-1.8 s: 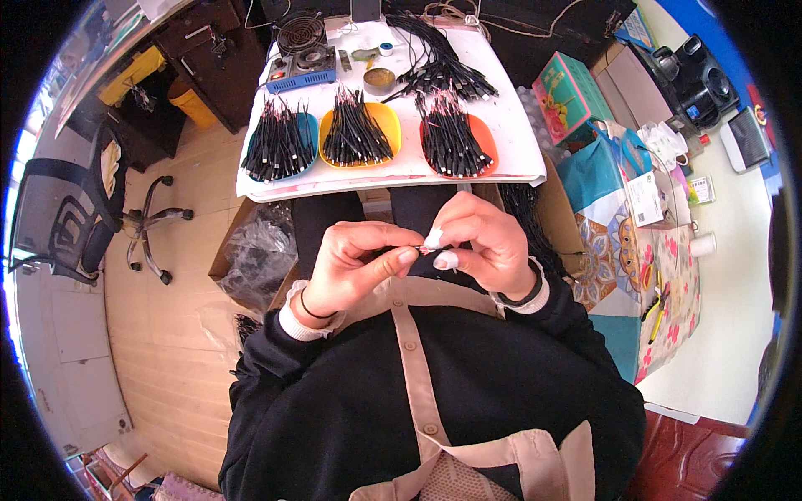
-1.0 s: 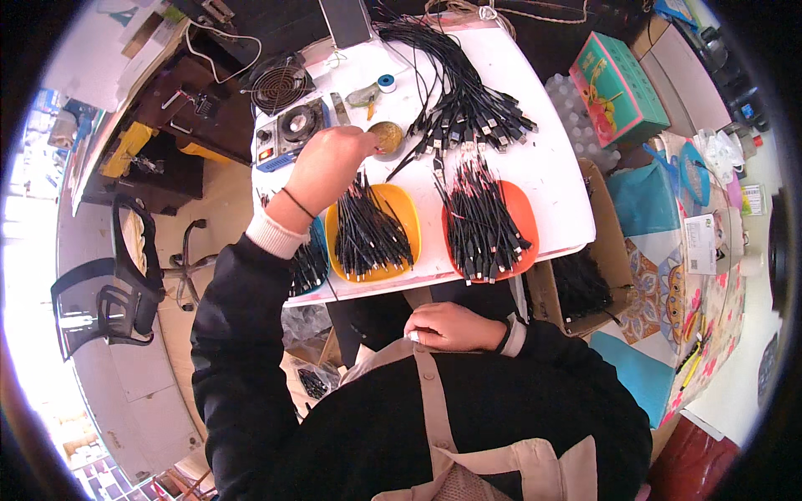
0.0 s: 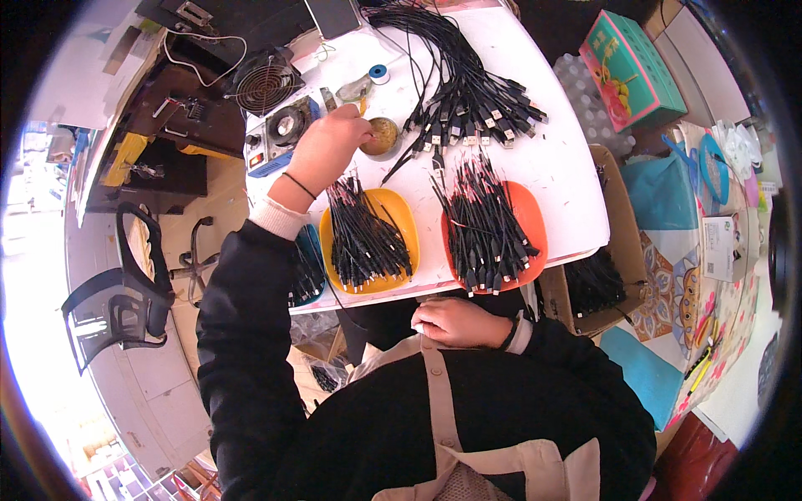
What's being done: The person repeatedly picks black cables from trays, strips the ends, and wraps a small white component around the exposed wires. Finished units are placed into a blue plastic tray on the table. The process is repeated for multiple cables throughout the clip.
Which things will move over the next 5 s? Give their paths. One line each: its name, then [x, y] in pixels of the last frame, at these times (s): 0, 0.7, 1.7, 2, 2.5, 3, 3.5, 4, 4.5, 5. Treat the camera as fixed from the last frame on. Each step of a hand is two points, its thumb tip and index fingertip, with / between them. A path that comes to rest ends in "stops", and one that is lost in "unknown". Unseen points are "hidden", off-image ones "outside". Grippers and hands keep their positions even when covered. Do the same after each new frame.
black multi-head cable bundle: [340, 303] [342, 304] [321, 304] [378, 363] [725, 273] hidden hidden hidden hidden hidden
black multi-head cable bundle: hidden hidden hidden hidden hidden hidden hidden [294, 307] [321, 338] [351, 334]
short black cable: hidden hidden hidden hidden hidden hidden hidden [375, 197] [345, 320] hidden
left hand: [367, 139]/[363, 134] [273, 136]/[269, 135] [261, 149]/[257, 144] [354, 330]/[362, 312] [317, 275]/[315, 253] [288, 235]/[282, 238] [287, 219]/[283, 223] [268, 262]/[278, 254] [294, 305]/[300, 295] [349, 339]/[357, 330]
right hand: [422, 330]/[420, 325] [420, 327]/[419, 322] [424, 339]/[420, 333] [386, 366]/[376, 328] [702, 295]/[685, 285] [628, 222]/[627, 214] [409, 235]/[407, 222] [373, 190]/[381, 186] [346, 322]/[351, 311] [377, 333]/[374, 314]

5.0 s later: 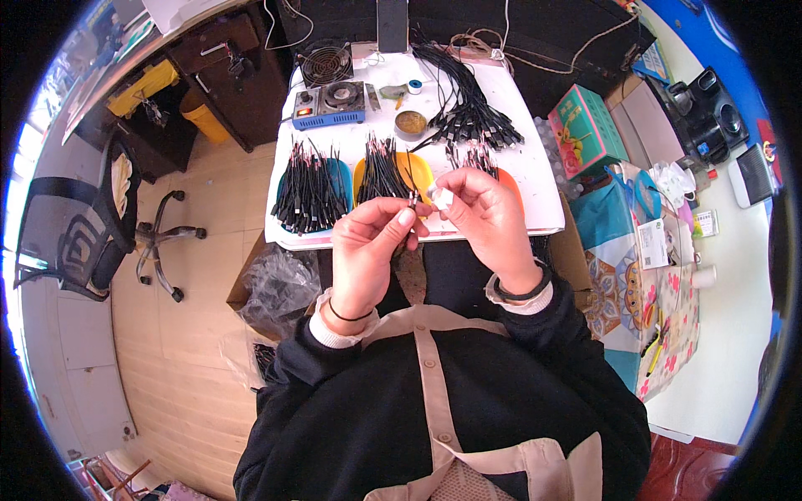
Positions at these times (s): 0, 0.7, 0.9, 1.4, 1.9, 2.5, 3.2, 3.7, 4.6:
black multi-head cable bundle: [411, 207] [418, 219] [420, 230] [421, 231] [437, 240] [436, 223] [442, 208] [448, 222] [448, 226]
short black cable: hidden hidden hidden hidden hidden [487, 205] [455, 221] hidden hidden
left hand: [407, 213]/[415, 206] [406, 223]/[413, 219] [410, 235]/[416, 234] [416, 240]/[420, 237] [436, 248]/[442, 237] [432, 224]/[440, 222] [440, 212]/[449, 205] [443, 226]/[455, 227] [443, 228]/[451, 236]
right hand: [442, 197]/[435, 190] [437, 212]/[438, 200] [434, 217]/[424, 207] [432, 224]/[423, 215] [448, 226]/[434, 225] [494, 201]/[498, 204] [457, 232]/[460, 224] [461, 224]/[464, 217] [454, 126]/[453, 129]

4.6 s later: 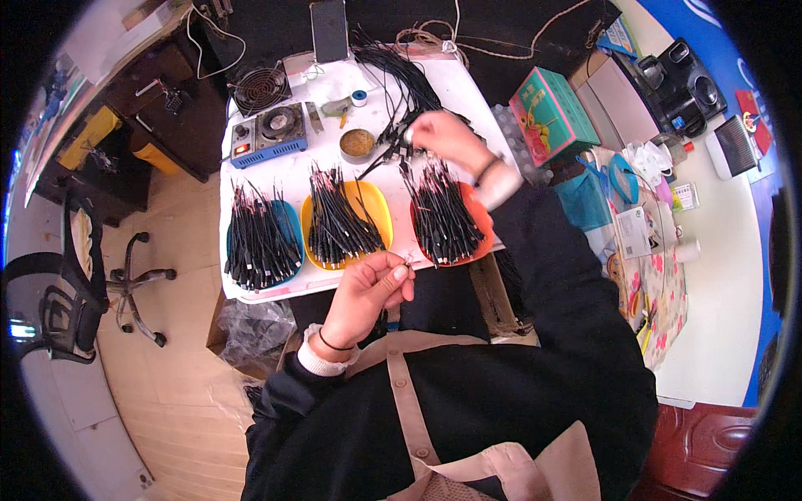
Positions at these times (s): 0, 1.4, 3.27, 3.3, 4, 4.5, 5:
black multi-head cable bundle: [409, 264] [340, 269] [405, 298] [405, 297] [405, 301] [419, 331] [424, 358]
long black USB cable: [391, 150] [371, 216] hidden hidden hidden hidden hidden
left hand: [403, 268]/[413, 275] [337, 280]/[351, 277] [400, 305]/[418, 305] [400, 305]/[419, 305] [403, 314]/[416, 314] [415, 344]/[424, 343] [419, 364]/[427, 366]
right hand: [406, 139]/[406, 141] [427, 222]/[411, 204] [412, 284]/[396, 275] [413, 285]/[397, 274] [416, 272]/[410, 271] [449, 293]/[446, 300] [443, 355]/[436, 353]

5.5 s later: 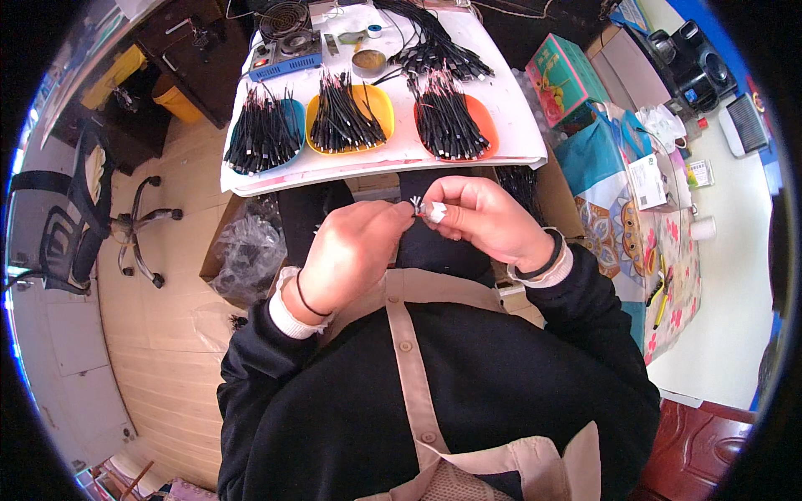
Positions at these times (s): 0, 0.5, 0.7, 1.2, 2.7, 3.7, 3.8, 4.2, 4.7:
black multi-head cable bundle: [416, 208] [416, 209] [413, 211] [410, 239] [408, 255] [416, 255] [412, 256] [412, 270] [414, 256]
left hand: [398, 229]/[410, 207] [399, 232]/[409, 214] [399, 232]/[407, 214] [400, 248]/[408, 244] [394, 255]/[405, 252] [406, 256]/[411, 253] [405, 257]/[410, 255] [398, 262]/[418, 265] [405, 261]/[415, 254]
right hand: [432, 209]/[423, 210] [433, 216]/[436, 213] [427, 220]/[425, 221] [427, 239]/[428, 228] [428, 256]/[426, 237] [429, 257]/[427, 258] [431, 255]/[424, 254] [431, 273]/[427, 257] [435, 269]/[434, 244]

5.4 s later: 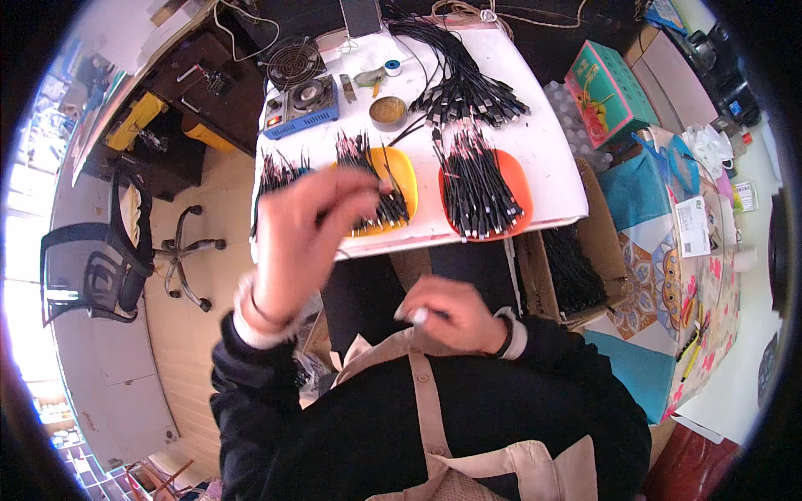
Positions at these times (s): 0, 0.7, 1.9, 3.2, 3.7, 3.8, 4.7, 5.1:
black multi-head cable bundle: [345, 301] [331, 275] [296, 279] [468, 282] [649, 211] hidden hidden hidden
short black cable: hidden hidden hidden hidden hidden hidden [287, 193] [303, 258]
left hand: [363, 205]/[366, 194] [376, 114]/[370, 113] [294, 99]/[291, 98] [488, 274]/[485, 231] [279, 229]/[279, 222] [275, 219]/[273, 215] [279, 160]/[276, 162] [291, 215]/[298, 205]
right hand: [414, 318]/[406, 312] [407, 304]/[401, 302] [403, 306]/[401, 306] [450, 316]/[445, 300] [638, 229]/[628, 240] [597, 222]/[593, 236] [420, 180]/[426, 176] [395, 160]/[407, 162]

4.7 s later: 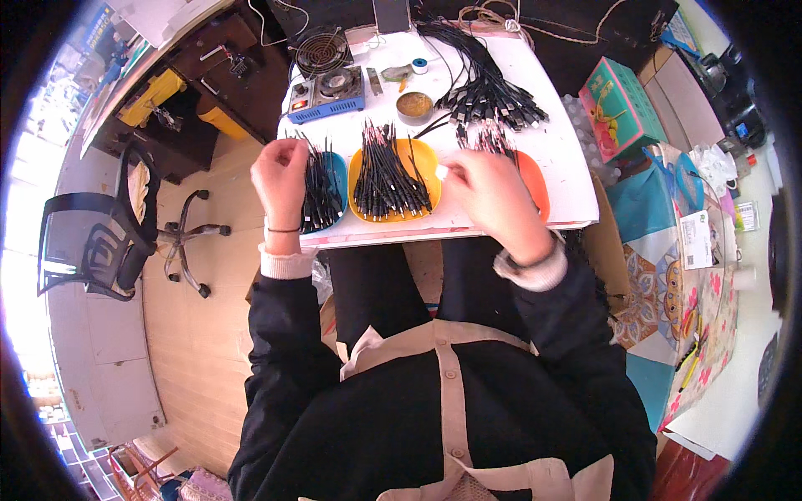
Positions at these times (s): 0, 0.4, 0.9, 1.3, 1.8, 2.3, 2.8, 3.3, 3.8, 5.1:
short black cable: [308, 175] [325, 236] [386, 279] [409, 310] [435, 272] [441, 289] [438, 298] [433, 299] [446, 273] [442, 266]
short black cable: [412, 157] [416, 146] [414, 258] [425, 309] [440, 276] [445, 294] [442, 305] [433, 306] [447, 276] [443, 271]
left hand: [304, 141]/[300, 144] [317, 191]/[325, 182] [376, 235]/[385, 225] [413, 262]/[424, 256] [428, 274]/[436, 270] [423, 284]/[436, 288] [423, 296]/[440, 304] [419, 302]/[437, 301] [442, 278]/[451, 269] [441, 253]/[454, 249]
right hand: [446, 171]/[450, 168] [418, 154]/[429, 156] [419, 258]/[416, 256] [425, 290]/[432, 285] [449, 266]/[447, 252] [461, 281]/[457, 269] [456, 297]/[452, 292] [446, 293]/[439, 283] [462, 255]/[450, 246] [509, 176]/[516, 182]

